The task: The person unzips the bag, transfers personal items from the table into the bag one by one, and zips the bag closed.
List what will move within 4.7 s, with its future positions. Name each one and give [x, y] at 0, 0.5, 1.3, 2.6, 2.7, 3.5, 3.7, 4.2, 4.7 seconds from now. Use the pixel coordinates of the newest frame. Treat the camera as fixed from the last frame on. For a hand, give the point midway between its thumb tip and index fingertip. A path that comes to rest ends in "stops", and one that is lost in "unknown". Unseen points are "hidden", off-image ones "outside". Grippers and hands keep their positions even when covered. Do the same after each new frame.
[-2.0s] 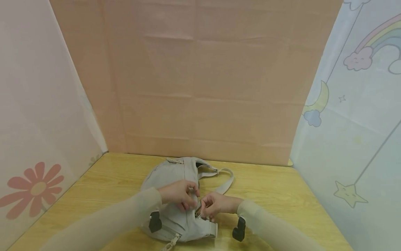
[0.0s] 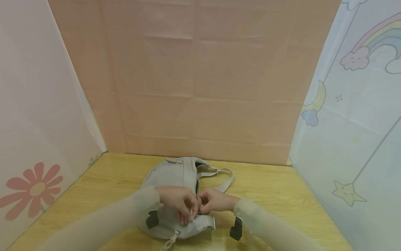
left hand: [194, 224] [199, 224] [185, 202] [186, 200] [186, 200] [191, 203] [190, 201] [194, 204] [192, 208]

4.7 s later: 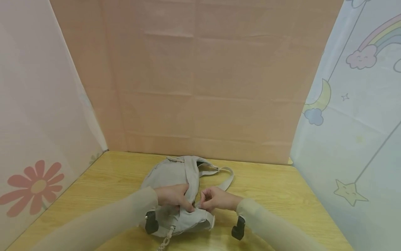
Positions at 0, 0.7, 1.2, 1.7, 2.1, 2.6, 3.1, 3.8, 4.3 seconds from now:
left hand: [193, 207] [196, 221] [198, 226] [199, 225] [197, 226] [198, 226] [202, 229] stops

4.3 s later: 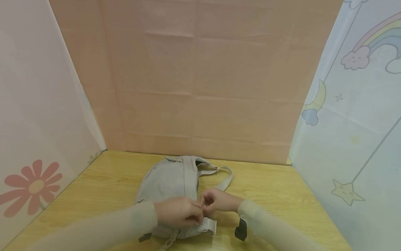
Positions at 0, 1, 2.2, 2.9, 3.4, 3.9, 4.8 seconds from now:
left hand: [202, 228] [204, 227] [198, 225] [201, 231] [201, 244] [192, 212] [196, 210]

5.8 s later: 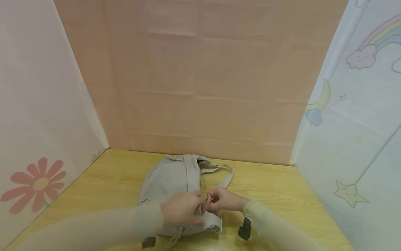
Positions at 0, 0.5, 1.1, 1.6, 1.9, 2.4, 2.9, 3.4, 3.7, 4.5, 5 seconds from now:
left hand: [206, 222] [205, 227] [207, 223] [210, 226] [209, 230] [204, 216] [198, 205] [200, 214] [199, 214] [198, 212] [199, 211]
right hand: [211, 211] [212, 210] [209, 207] [208, 211] [208, 207] [210, 206] [209, 207] [209, 207] [208, 203] stops

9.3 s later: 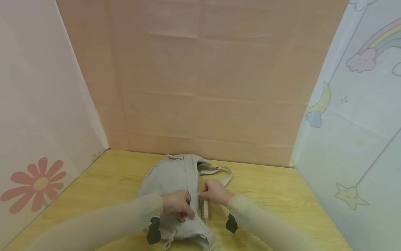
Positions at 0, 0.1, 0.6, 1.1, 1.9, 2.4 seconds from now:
light gray shoulder bag: [174, 198] [178, 202] [181, 201] [184, 202] [182, 202] [181, 202]
left hand: [193, 218] [193, 223] [197, 223] [203, 222] [201, 211] [192, 169]

